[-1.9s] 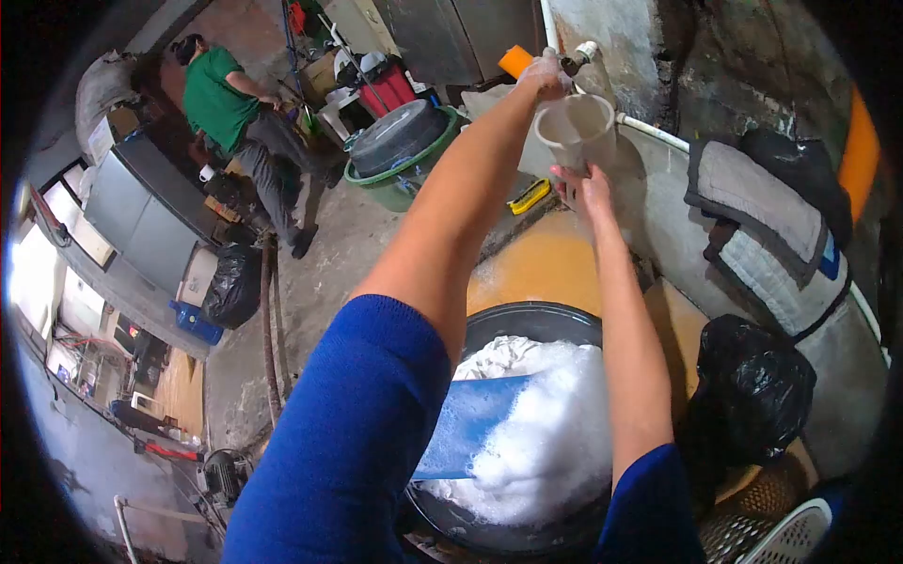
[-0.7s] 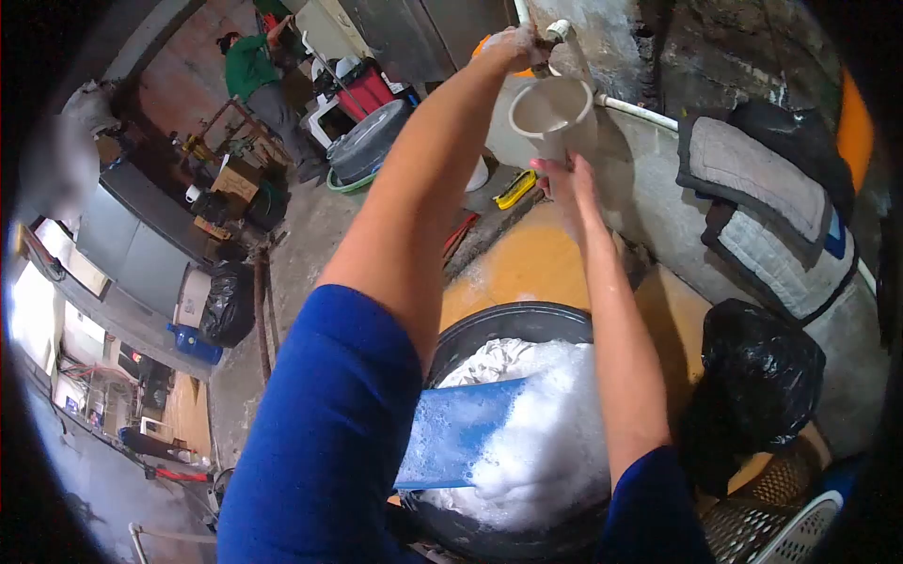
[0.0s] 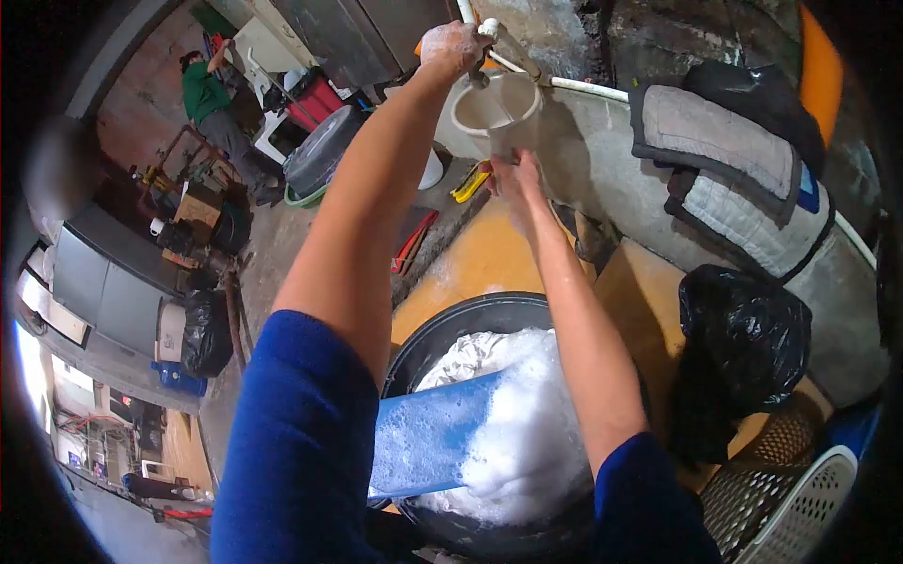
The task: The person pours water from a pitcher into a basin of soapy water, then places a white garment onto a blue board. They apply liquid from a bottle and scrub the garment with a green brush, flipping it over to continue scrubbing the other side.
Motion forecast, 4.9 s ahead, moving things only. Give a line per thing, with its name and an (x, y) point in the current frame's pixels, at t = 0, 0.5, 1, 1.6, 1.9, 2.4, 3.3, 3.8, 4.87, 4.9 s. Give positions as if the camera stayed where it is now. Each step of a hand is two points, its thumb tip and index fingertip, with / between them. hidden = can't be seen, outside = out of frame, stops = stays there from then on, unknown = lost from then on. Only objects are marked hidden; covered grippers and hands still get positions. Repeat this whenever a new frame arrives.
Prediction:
white plastic pitcher: (498, 113) (509, 129) (500, 125) (489, 123) (485, 123) (487, 122) (503, 113) (503, 127) stops
left hand: (485, 42)/(476, 41) (461, 75)/(449, 71) (473, 56)/(468, 58) (473, 50)/(474, 58) (462, 51)/(447, 53) (474, 128)/(477, 130) (463, 44)/(462, 53) (498, 30)/(478, 35) (459, 45)/(458, 42) (459, 46)/(459, 42)
right hand: (494, 154)/(496, 153) (495, 162)/(501, 174) (504, 172)/(509, 186) (501, 163)/(499, 170) (501, 163)/(502, 175) (500, 161)/(502, 168) (501, 161)/(503, 166) (493, 165)/(502, 175) stops

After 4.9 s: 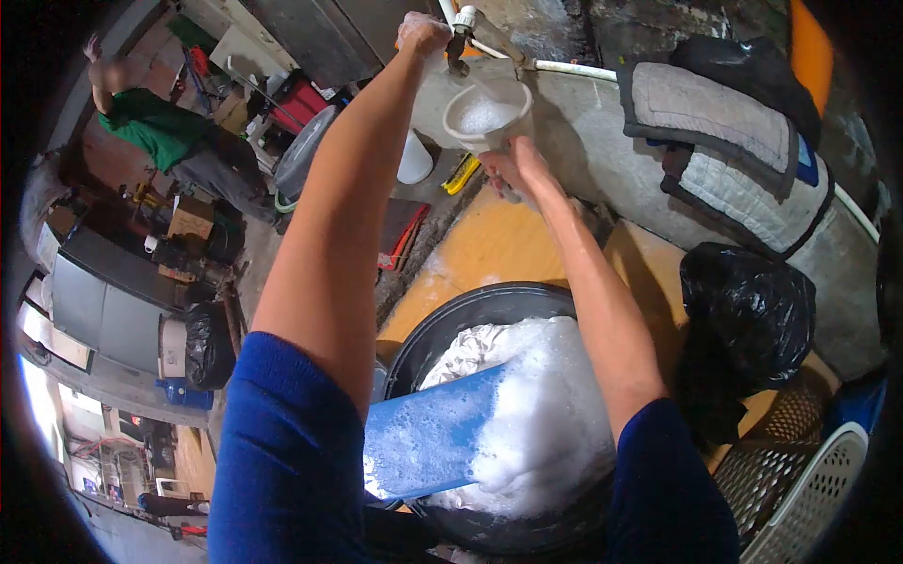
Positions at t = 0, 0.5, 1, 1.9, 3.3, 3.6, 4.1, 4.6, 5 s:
white plastic pitcher: (488, 116) (488, 118) (491, 114) (482, 117) (434, 477) (443, 474) (426, 476) (406, 451) (267, 397)
left hand: (438, 35)/(437, 31) (442, 33)/(445, 28) (452, 47)/(456, 46) (453, 62)/(444, 66) (474, 426)/(483, 424) (467, 425)/(471, 434) (471, 415)/(474, 413) (423, 459)/(472, 454) (266, 399)/(276, 386)
right hand: (483, 159)/(493, 162) (481, 160)/(491, 161) (485, 154)/(493, 160) (476, 161)/(486, 167) (475, 529)/(495, 514) (488, 526)/(503, 510) (494, 531)/(497, 525) (470, 531)/(475, 527) (473, 559)/(474, 542)

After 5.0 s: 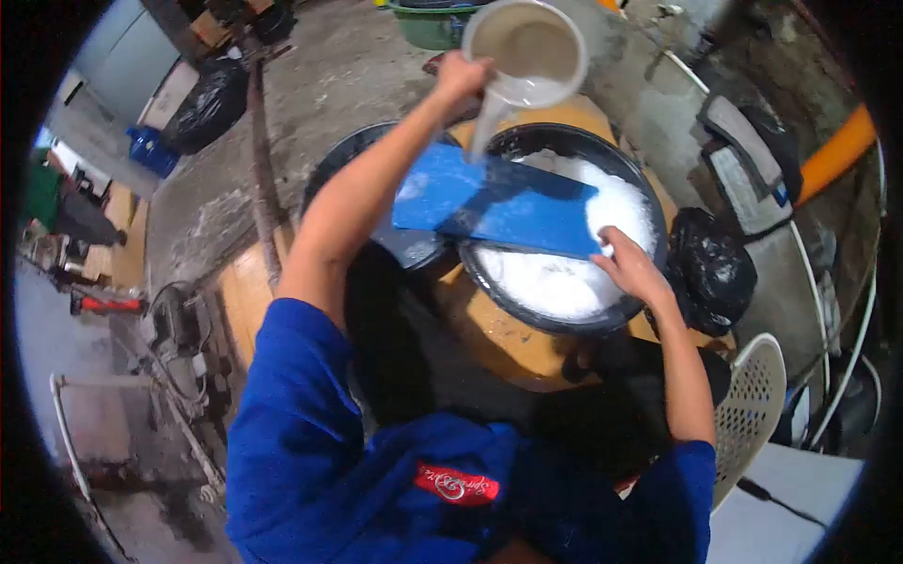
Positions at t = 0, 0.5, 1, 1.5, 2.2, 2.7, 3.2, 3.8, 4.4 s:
white plastic pitcher: (525, 56) (341, 191) (344, 215) stops
blue board: (494, 200) (494, 200) (498, 203) (547, 115) (519, 148) stops
white garment: (536, 278) (536, 278) (536, 278) (536, 278) (523, 249) (517, 256) (518, 261) (552, 256) (564, 231)
left hand: (491, 62)/(486, 65) (324, 202)/(325, 209) (406, 167)/(409, 188) (484, 30)/(481, 29) (498, 213)/(505, 205) (496, 265)/(499, 261) (505, 259)/(502, 258) (531, 259)/(553, 230) (535, 226)/(550, 211)
right hand: (599, 258)/(606, 239) (603, 291)/(607, 279) (611, 264)/(619, 260) (559, 267)/(564, 241) (530, 282)/(538, 262) (526, 293)/(530, 284) (531, 291)/(531, 282) (586, 254)/(577, 240) (596, 212)/(599, 194)

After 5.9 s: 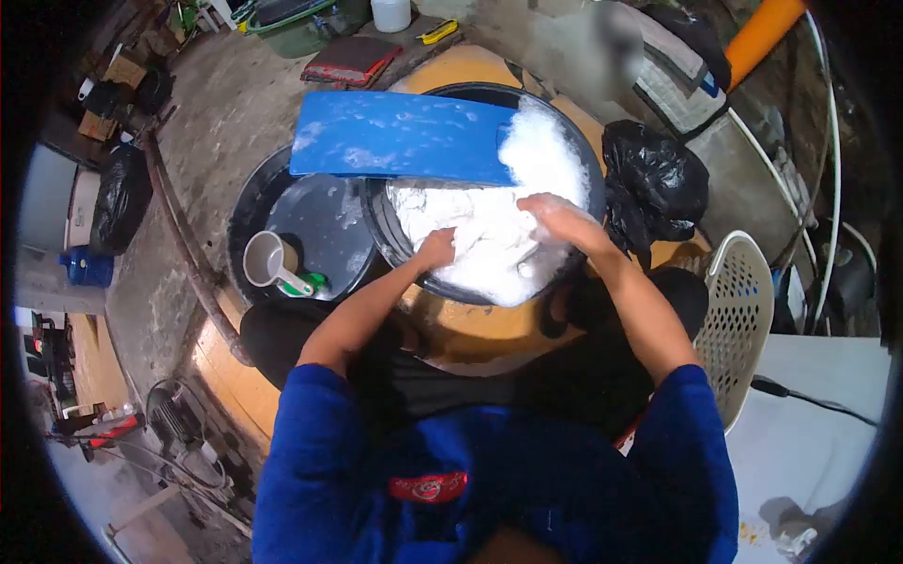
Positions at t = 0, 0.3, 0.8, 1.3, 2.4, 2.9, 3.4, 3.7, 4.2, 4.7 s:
white garment: (480, 233) (479, 233) (485, 155) (516, 180) (551, 164) (551, 146) (494, 111) (417, 119) (380, 205) (392, 215)
left hand: (451, 248)/(456, 229) (465, 181)/(467, 184) (475, 77)/(464, 49) (490, 204)/(471, 165) (479, 262)/(474, 231) (467, 202)/(467, 194) (358, 74)/(368, 65) (262, 84)/(276, 74) (297, 198)/(300, 191) (307, 154)/(299, 158)
right hand: (529, 225)/(519, 214) (507, 235)/(508, 181) (508, 114)/(505, 93) (548, 124)/(534, 120) (591, 77)/(595, 69) (638, 67)/(640, 62) (659, 71)/(640, 63) (556, 83)/(562, 63) (448, 188)/(466, 153) (464, 220)/(471, 181)

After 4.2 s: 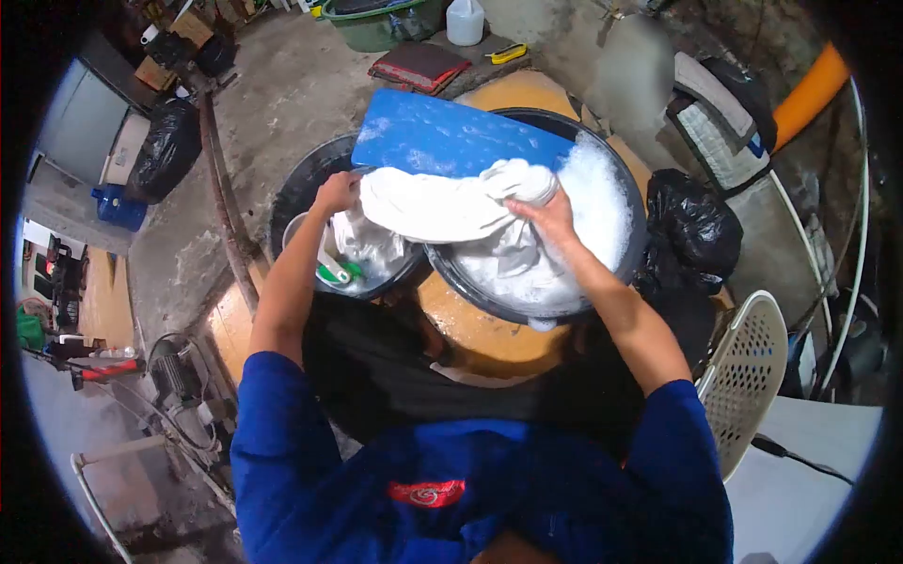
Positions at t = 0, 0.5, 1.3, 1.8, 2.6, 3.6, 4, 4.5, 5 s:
blue board: (454, 141) (453, 142) (416, 191) (473, 192) stops
white garment: (437, 209) (448, 221) (464, 214) (450, 231) (458, 245) (458, 240) (450, 237) (416, 188) (358, 131)
left hand: (354, 186)/(358, 181) (374, 145)/(363, 148) (413, 203)/(405, 183) (472, 180)/(470, 176) (486, 214)/(487, 206) (483, 183)/(472, 185) (464, 154)/(454, 144) (308, 24)/(308, 23) (151, 40)/(135, 52)
right hand: (509, 204)/(529, 175) (517, 238)/(528, 203) (492, 171)/(499, 120) (488, 199)/(495, 166) (504, 217)/(501, 180) (503, 211)/(502, 183) (506, 182)/(512, 166) (504, 225)/(499, 209) outside

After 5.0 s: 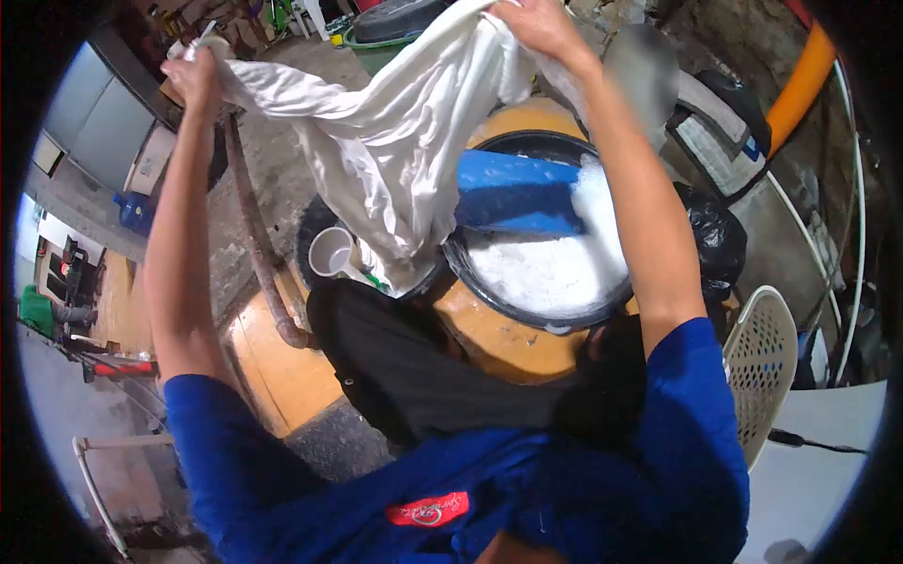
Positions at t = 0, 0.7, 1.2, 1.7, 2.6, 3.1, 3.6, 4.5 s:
white garment: (395, 141) (420, 143) (413, 200) (415, 202) (378, 182) (392, 197) (385, 196) (384, 206)
left hand: (205, 46)/(187, 54) (273, 73)/(279, 65) (344, 154)/(349, 145) (323, 117)/(321, 106) (288, 130)/(279, 129) (293, 123)/(284, 122) (260, 141)/(252, 140) (256, 149)/(248, 150)
right hand: (491, 3)/outside (512, 15)/(503, 7) (536, 166)/(532, 160) (499, 236)/(498, 221) (376, 210)/(383, 203) (416, 242)/(404, 249) (419, 168)/(426, 153) (435, 192)/(440, 198)

